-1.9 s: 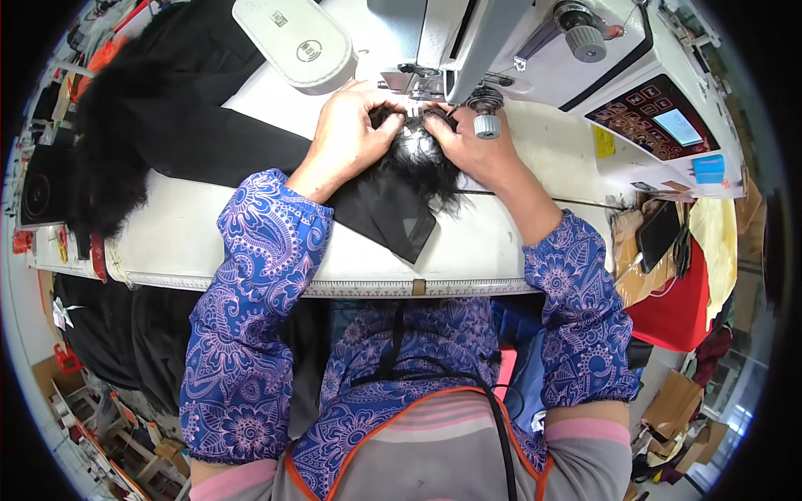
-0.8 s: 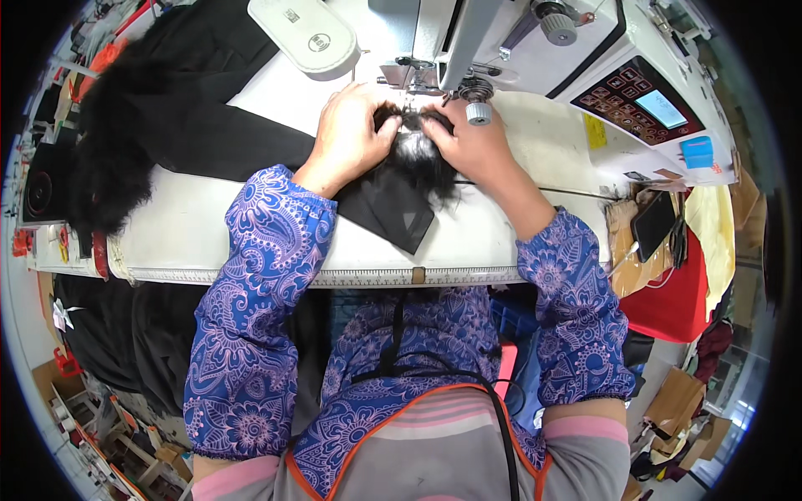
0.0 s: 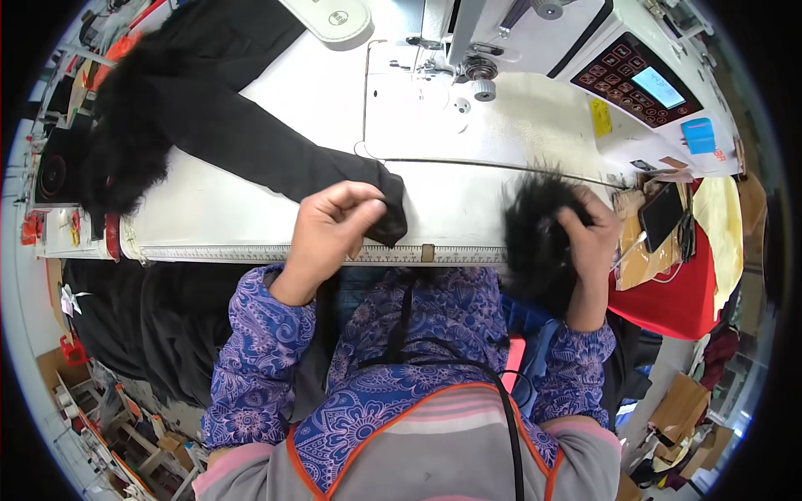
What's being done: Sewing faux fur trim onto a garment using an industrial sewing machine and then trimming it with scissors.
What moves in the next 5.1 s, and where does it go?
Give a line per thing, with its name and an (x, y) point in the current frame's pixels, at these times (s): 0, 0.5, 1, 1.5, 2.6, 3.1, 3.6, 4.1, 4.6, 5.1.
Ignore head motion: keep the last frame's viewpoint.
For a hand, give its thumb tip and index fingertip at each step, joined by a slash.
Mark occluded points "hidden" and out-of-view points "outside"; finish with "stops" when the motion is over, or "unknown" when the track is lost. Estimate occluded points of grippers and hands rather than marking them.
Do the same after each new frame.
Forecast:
black faux fur cuff trim: (541, 232) (452, 287) (373, 340) (379, 255) (358, 215) (337, 202) (359, 196) (360, 200) (347, 179) (354, 131)
black fur-collared garment: (194, 81) (186, 89) (185, 89) (184, 94) (188, 91) (185, 81) (184, 83) (184, 83) (178, 64) (180, 78)
left hand: (379, 209)/(383, 204) (305, 194)/(319, 185) (330, 209)/(345, 237) (322, 220)/(358, 210) (335, 209)/(321, 204) (344, 131)/(342, 130) (360, 166)/(365, 160) (347, 186)/(357, 163) (234, 66)/(233, 55) (361, 153)/(363, 138)
right hand: (552, 210)/(560, 195) (474, 268)/(471, 251) (383, 314)/(361, 311) (405, 222)/(413, 207) (391, 210)/(371, 190) (388, 210)/(363, 190) (386, 184)/(378, 166) (378, 184)/(368, 158) (401, 213)/(387, 197) (385, 169)/(375, 157)

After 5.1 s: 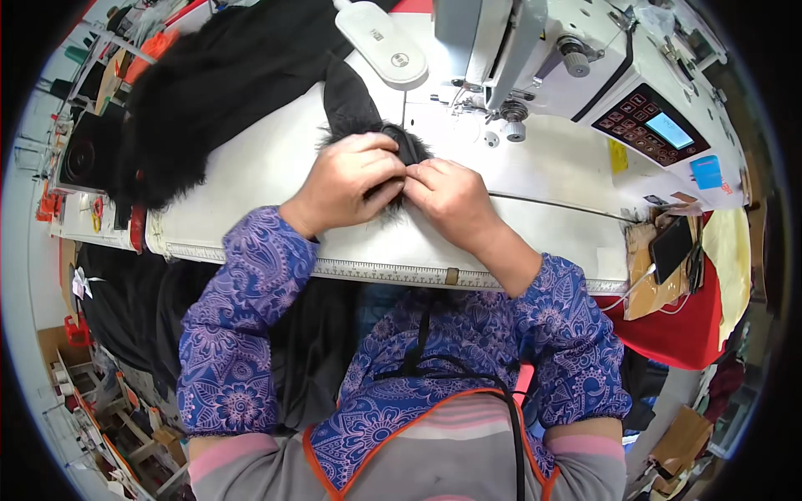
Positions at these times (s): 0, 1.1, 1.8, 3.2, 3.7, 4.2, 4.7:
black faux fur cuff trim: (391, 157) (450, 151) (447, 149) (447, 143) (448, 141) (449, 137) (456, 160)
black fur-collared garment: (226, 85) (246, 74) (246, 76) (239, 77) (238, 81) (239, 81) (247, 78)
left hand: (396, 177)/(400, 164) (439, 157)/(447, 145) (440, 155)/(445, 144) (422, 147)/(443, 137) (420, 143)/(440, 131) (422, 138)/(438, 127) (438, 165)/(443, 153)
right hand: (416, 194)/(408, 183) (471, 154)/(468, 143) (472, 154)/(468, 143) (482, 163)/(469, 150) (482, 158)/(472, 142) (482, 154)/(470, 135) (479, 167)/(473, 155)

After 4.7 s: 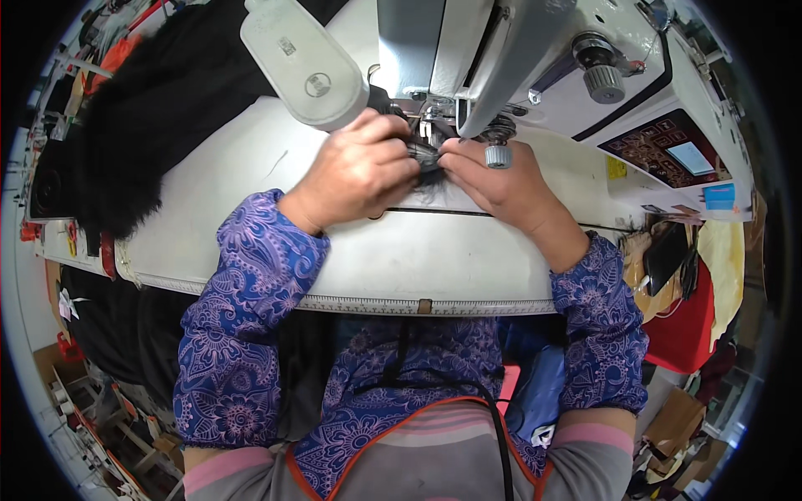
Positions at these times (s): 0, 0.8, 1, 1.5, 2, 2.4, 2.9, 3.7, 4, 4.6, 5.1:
black faux fur cuff trim: (429, 170) (413, 165) (417, 172) (407, 159) (414, 172) (420, 177) (425, 180) (424, 158) (425, 156) (421, 150) (423, 147)
left hand: (407, 178)/(413, 165) (389, 155)/(396, 145) (398, 166)/(405, 158) (389, 164)/(402, 122) (399, 170)/(409, 159) (393, 180)/(407, 172) (393, 191)/(411, 182) (385, 163)/(405, 153) (388, 161)/(412, 150) (387, 152)/(412, 137) (385, 145)/(407, 131)
right hand: (456, 176)/(449, 163) (451, 179)/(444, 168) (447, 178)/(440, 166) (449, 184)/(440, 172) (446, 181)/(438, 167) (451, 177)/(446, 167) (451, 188)/(433, 160) (469, 171)/(448, 157) (468, 171)/(441, 156) (469, 166)/(441, 150) (473, 158)/(444, 141)

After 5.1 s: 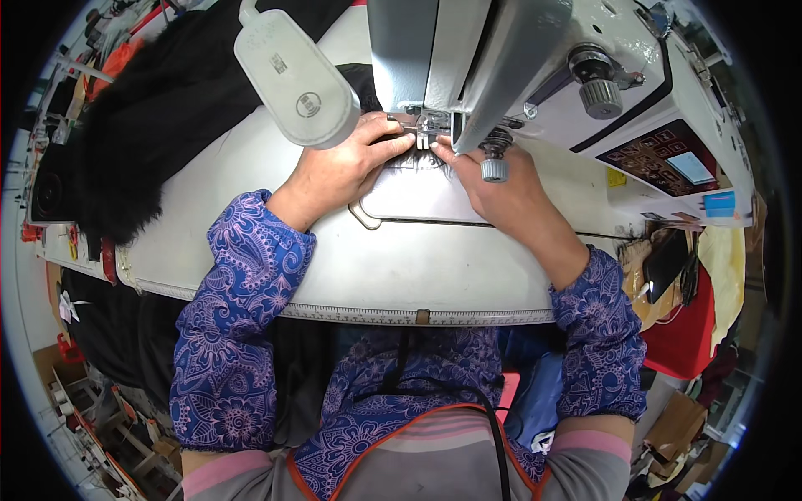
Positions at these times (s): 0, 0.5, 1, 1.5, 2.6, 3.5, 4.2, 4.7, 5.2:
black faux fur cuff trim: (421, 157) (423, 184) (408, 173) (411, 178) (417, 189) (424, 191) (427, 176) (428, 159) (430, 154)
black fur-collared garment: (180, 100) (179, 102) (184, 93) (186, 91) (191, 112) stops
left hand: (383, 155)/(406, 141) (404, 193)/(416, 181) (319, 105)/(318, 81) (366, 131)/(387, 117) (388, 193)/(400, 181) (393, 206)/(410, 193) (386, 184)/(406, 176) (387, 163)/(404, 152) (387, 153)/(404, 145)
right hand: (471, 168)/(442, 151) (448, 193)/(438, 175) (464, 190)/(446, 179) (456, 187)/(442, 177) (457, 194)/(444, 186) (456, 187)/(436, 165) (465, 183)/(449, 172) (455, 163)/(464, 153) (462, 156)/(470, 149)

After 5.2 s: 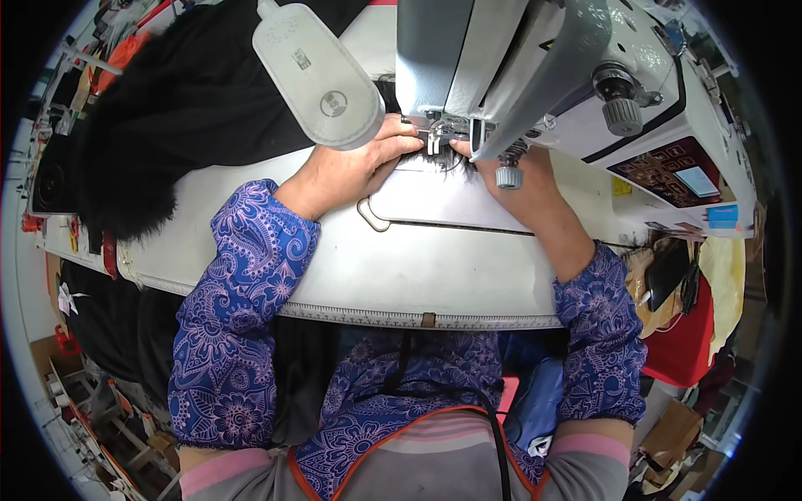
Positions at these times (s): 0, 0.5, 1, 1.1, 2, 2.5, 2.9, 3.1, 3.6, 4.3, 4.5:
black faux fur cuff trim: (439, 157) (433, 180) (410, 168) (404, 166) (417, 186) (419, 187) (421, 182) (424, 165) (426, 160) (418, 149) (433, 186)
left hand: (396, 154)/(414, 147) (417, 195)/(427, 185) (366, 143)/(372, 115) (318, 123)/(312, 107) (402, 178)/(415, 164) (397, 193)/(407, 182) (390, 190)/(410, 181) (398, 166)/(415, 156) (409, 157)/(418, 148) (392, 144)/(398, 131) (417, 191)/(428, 183)
right hand: (470, 160)/(478, 153) (455, 193)/(445, 174) (458, 192)/(449, 177) (458, 189)/(447, 177) (457, 192)/(442, 181) (456, 193)/(446, 185) (467, 189)/(450, 180) (474, 172)/(455, 165) (481, 166)/(458, 156) (480, 161)/(456, 150) (458, 185)/(443, 173)

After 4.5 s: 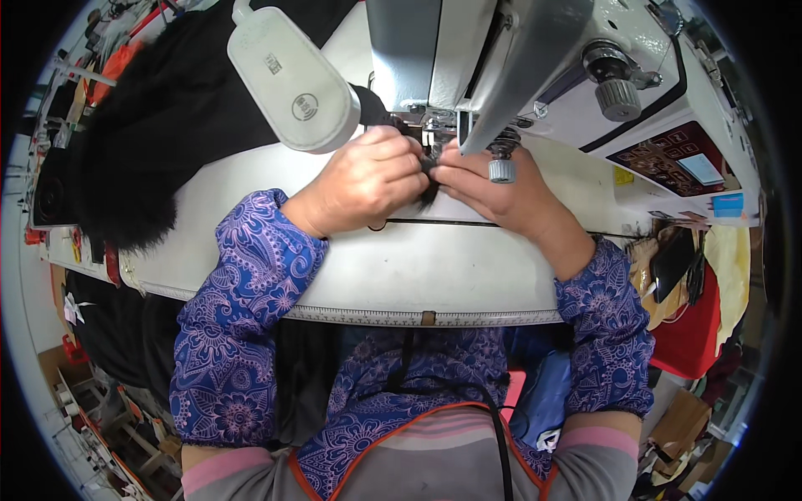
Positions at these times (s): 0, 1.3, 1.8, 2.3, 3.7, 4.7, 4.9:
black faux fur cuff trim: (429, 183) (424, 169) (424, 156) (420, 155) (422, 169) stops
left hand: (412, 188)/(422, 179) (392, 171)/(407, 156) (390, 157)/(408, 147) (390, 155)/(403, 151) (406, 171)/(411, 164) (401, 177)/(417, 167) (397, 177)/(415, 167)
right hand: (454, 181)/(438, 169) (464, 173)/(447, 165) (472, 165)/(449, 153) (469, 164)/(446, 158) (450, 183)/(449, 169) (467, 183)/(444, 171) (469, 187)/(448, 176)

